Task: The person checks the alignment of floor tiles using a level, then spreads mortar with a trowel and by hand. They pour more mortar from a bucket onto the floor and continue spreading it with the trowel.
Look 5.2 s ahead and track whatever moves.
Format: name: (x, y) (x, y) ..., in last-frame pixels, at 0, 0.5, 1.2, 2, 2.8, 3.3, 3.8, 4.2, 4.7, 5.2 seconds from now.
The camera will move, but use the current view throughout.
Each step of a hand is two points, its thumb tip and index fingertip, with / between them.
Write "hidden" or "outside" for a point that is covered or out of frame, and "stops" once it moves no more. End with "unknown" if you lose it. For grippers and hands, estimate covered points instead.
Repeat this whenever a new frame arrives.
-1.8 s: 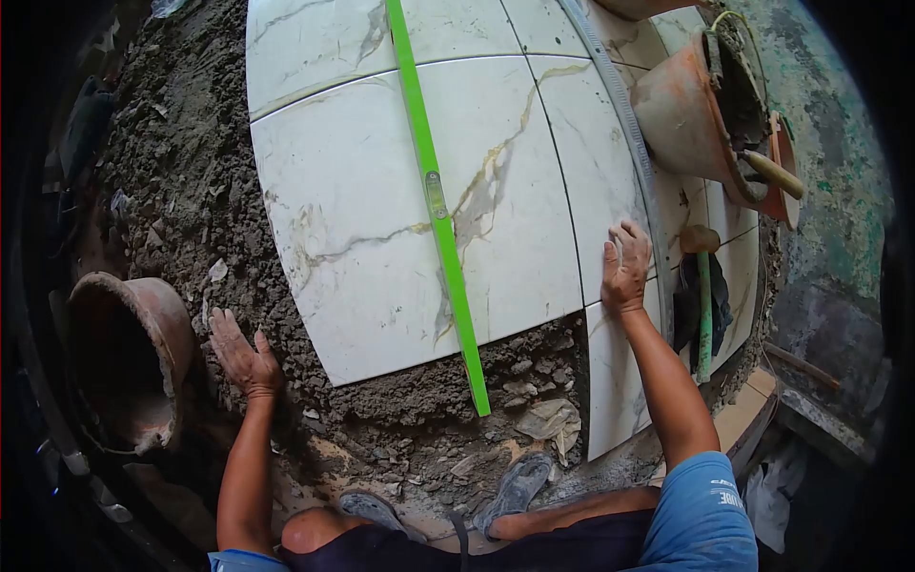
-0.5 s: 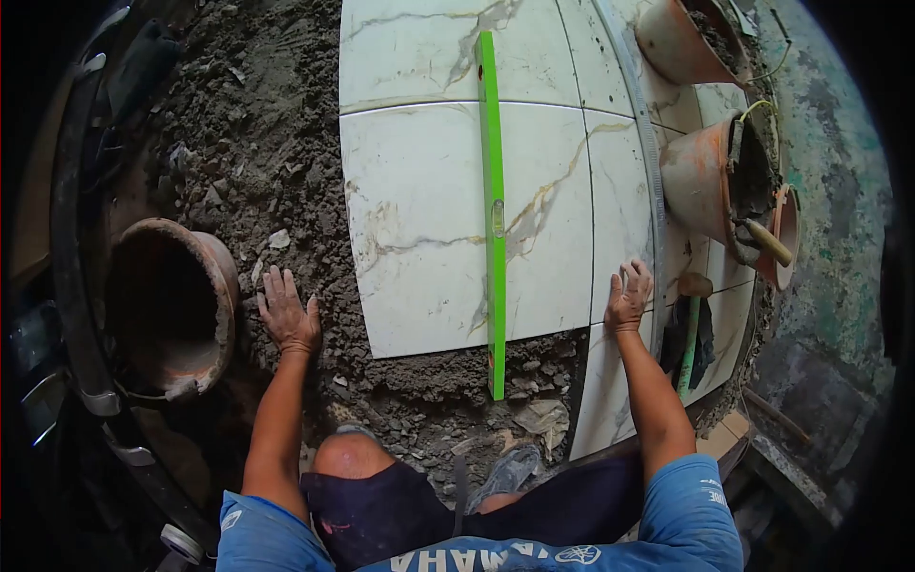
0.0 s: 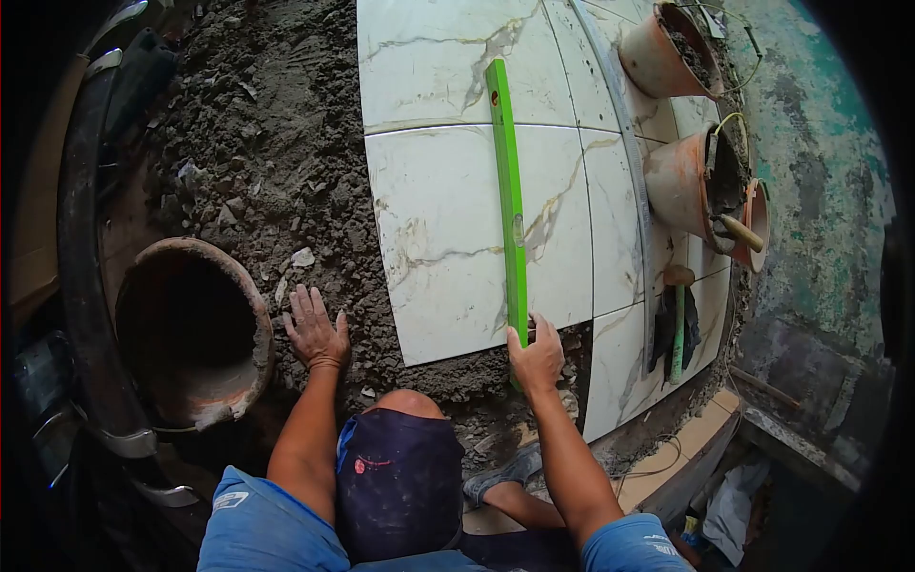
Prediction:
green spirit level: (515, 214) (502, 203) (499, 209) (499, 209) (496, 209) (496, 210) (496, 210) (498, 210) stops
right hand: (512, 329)/(532, 315) (501, 308)/(514, 296) (568, 292)/(584, 290) (495, 372)/(525, 357) (508, 371)/(523, 366) unknown

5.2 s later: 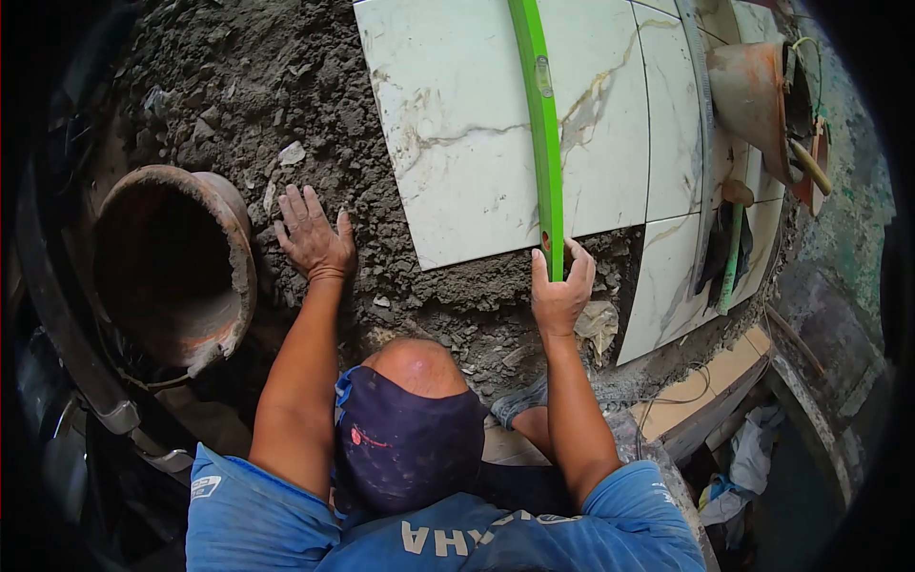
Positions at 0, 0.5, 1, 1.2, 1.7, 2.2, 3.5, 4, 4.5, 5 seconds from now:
green spirit level: (540, 77) (634, 106) (698, 198) stops
wooden-handled trowel: (793, 146) (793, 146) (793, 146) (793, 146) (793, 146) (793, 146) (810, 231) (771, 374) (546, 291) (537, 288)
right hand: (538, 254)/(567, 242) (616, 271)/(622, 268) (664, 313)/(670, 312) (670, 304)/(678, 303) (621, 313)/(647, 296) (647, 299)/(675, 289) (826, 285)/(813, 286) (750, 439)/(752, 417) (569, 347)/(574, 332) (567, 323)/(562, 319)

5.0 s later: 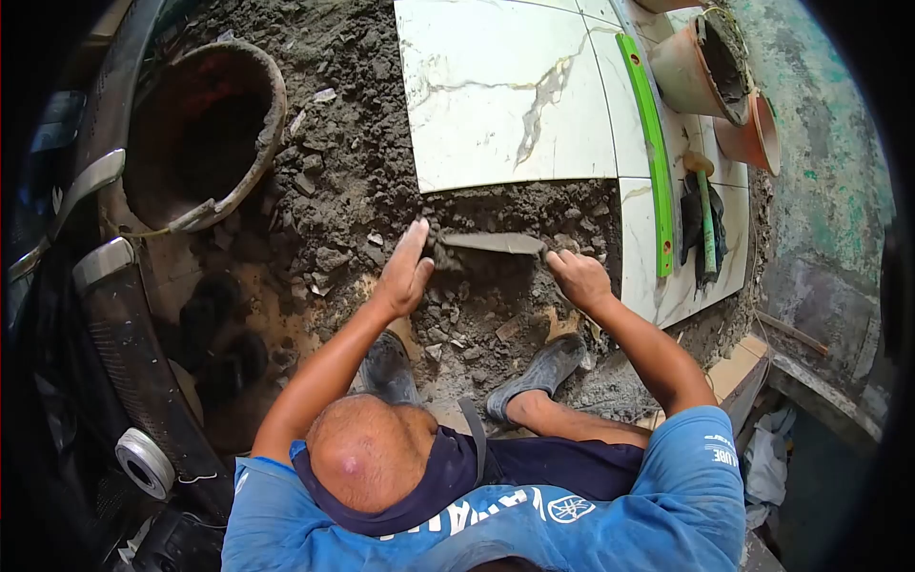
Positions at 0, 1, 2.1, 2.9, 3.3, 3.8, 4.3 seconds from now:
wooden-handled trowel: (526, 246) (581, 257) (399, 111) (401, 126) (409, 180) (409, 261) (420, 244)
left hand: (431, 260)/(421, 223) (459, 295)/(451, 248) (309, 192)/(307, 174) (298, 186)/(295, 166) (307, 187)/(306, 167) (309, 190)/(309, 170) (332, 199)/(335, 179)
right hand: (560, 266)/(554, 260) (608, 277)/(606, 271) (348, 149)/(374, 137) (354, 166)/(373, 155) (368, 226)/(388, 215) (392, 312)/(410, 299) (385, 291)/(408, 284)

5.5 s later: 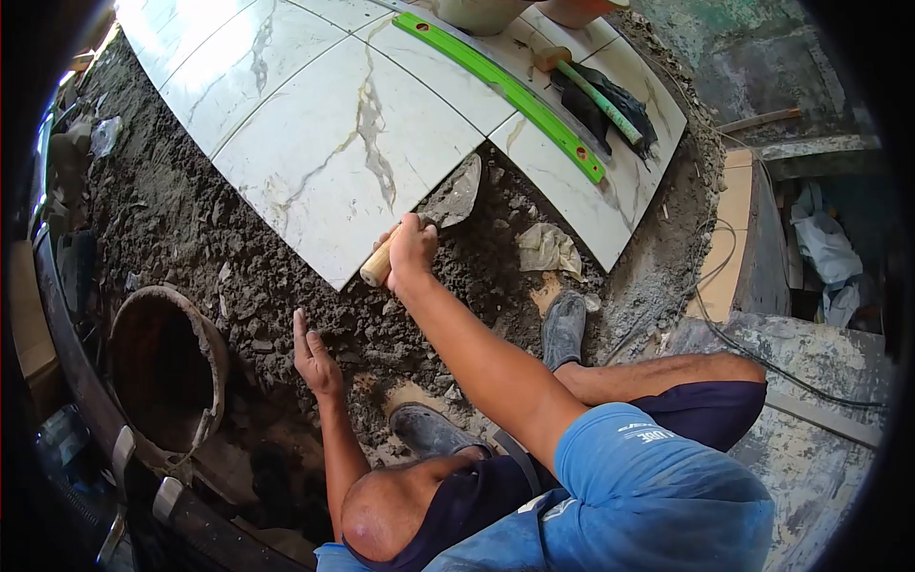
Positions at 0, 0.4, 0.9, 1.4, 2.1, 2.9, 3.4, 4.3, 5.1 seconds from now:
wooden-handled trowel: (435, 216) (463, 218) (436, 254) (445, 278) (478, 337) (429, 253) (429, 256) (374, 288) (538, 307)
left hand: (308, 331)/(297, 311) (304, 333)/(291, 313) (315, 328)/(303, 309) (298, 339)/(286, 320) (399, 349)/(380, 328) (363, 348)/(344, 330) (329, 349)/(310, 333) (300, 353)/(283, 340) (327, 354)/(310, 338)
right hand: (405, 215)/(406, 223) (433, 214)/(433, 221) (405, 255)/(403, 263) (421, 287)/(421, 290) (477, 359)/(481, 372) (402, 257)/(401, 266) (395, 249)/(392, 259) (343, 288)/(344, 298) (512, 338)/(528, 338)

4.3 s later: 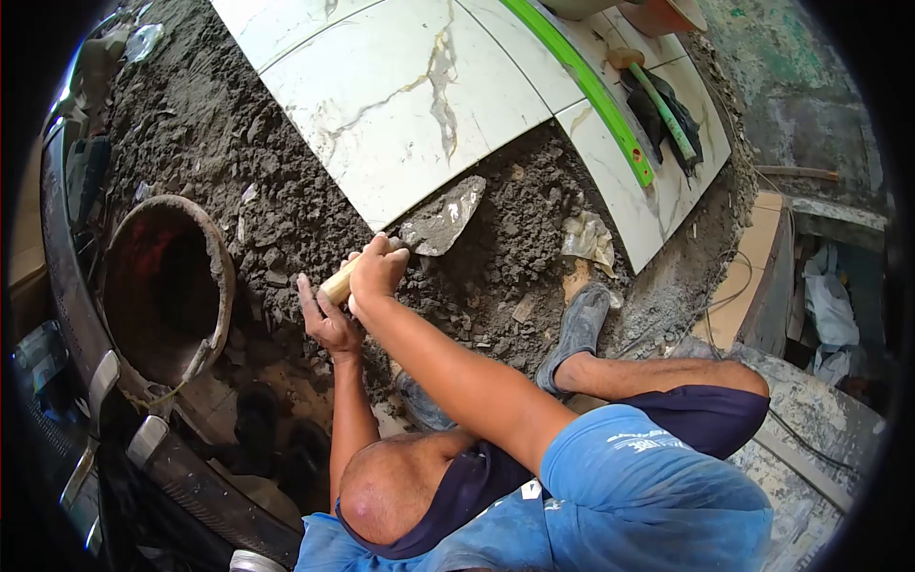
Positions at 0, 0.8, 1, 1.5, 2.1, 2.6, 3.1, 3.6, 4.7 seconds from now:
wooden-handled trowel: (417, 237) (575, 291) (578, 286) (596, 266) (584, 256) (592, 244) (590, 250) (504, 270) (675, 296)
orange mortar bucket with yellow handle: (167, 295) (167, 295) (167, 295) (167, 295) (167, 295) (167, 295) (171, 287) (212, 341) (360, 291)
left hand: (323, 292)/(304, 276) (353, 298)/(337, 277) (376, 286)/(360, 262) (503, 270)/(508, 242) (463, 273)/(461, 245) (332, 295)/(333, 294) (189, 349)/(189, 356) (240, 418)/(229, 414) (292, 455)/(247, 406)
right hand: (385, 231)/(382, 242) (540, 317)/(554, 320) (545, 317)/(559, 321) (556, 291)/(570, 294) (551, 292)/(563, 296) (562, 273)/(572, 266) (561, 257)/(572, 254) (520, 307)/(532, 288) (670, 329)/(672, 324)

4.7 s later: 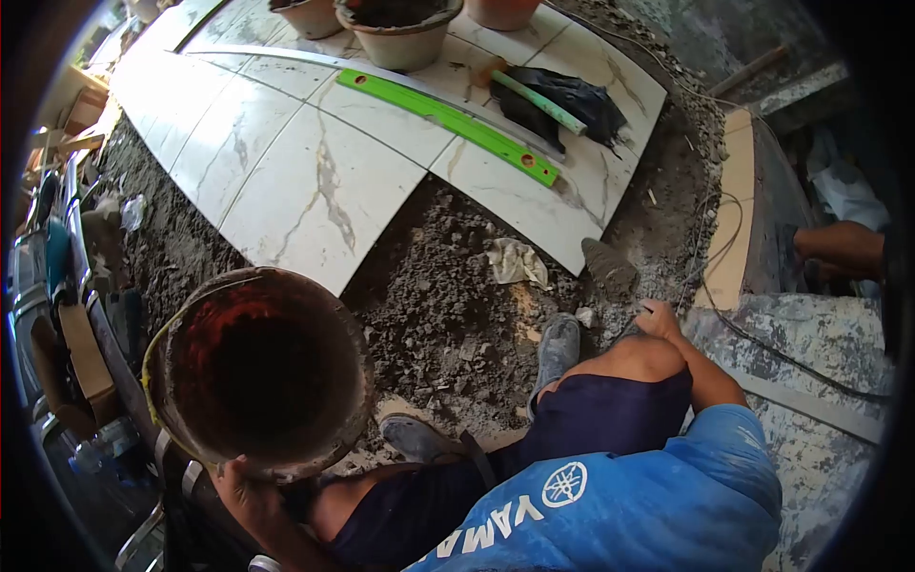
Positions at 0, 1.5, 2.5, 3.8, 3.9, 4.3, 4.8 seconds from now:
wooden-handled trowel: (620, 283) hidden hidden (621, 320) stops
orange mortar bucket with yellow handle: (259, 372) (422, 241) (474, 261) (268, 320) (251, 326) (200, 353) (189, 391)
left hand: (237, 459)/(218, 435) (375, 303)/(366, 302) (426, 275)/(426, 250) (228, 312)/(234, 303) (209, 351)/(213, 338) (225, 400)/(225, 398) (174, 416)/(176, 404)
right hand: (637, 317)/(642, 310) (529, 353)/(527, 337) (540, 328)/(551, 309) (435, 253)/(454, 230) (447, 244)/(464, 227) (494, 221)/(505, 220) (574, 220)/(586, 214)

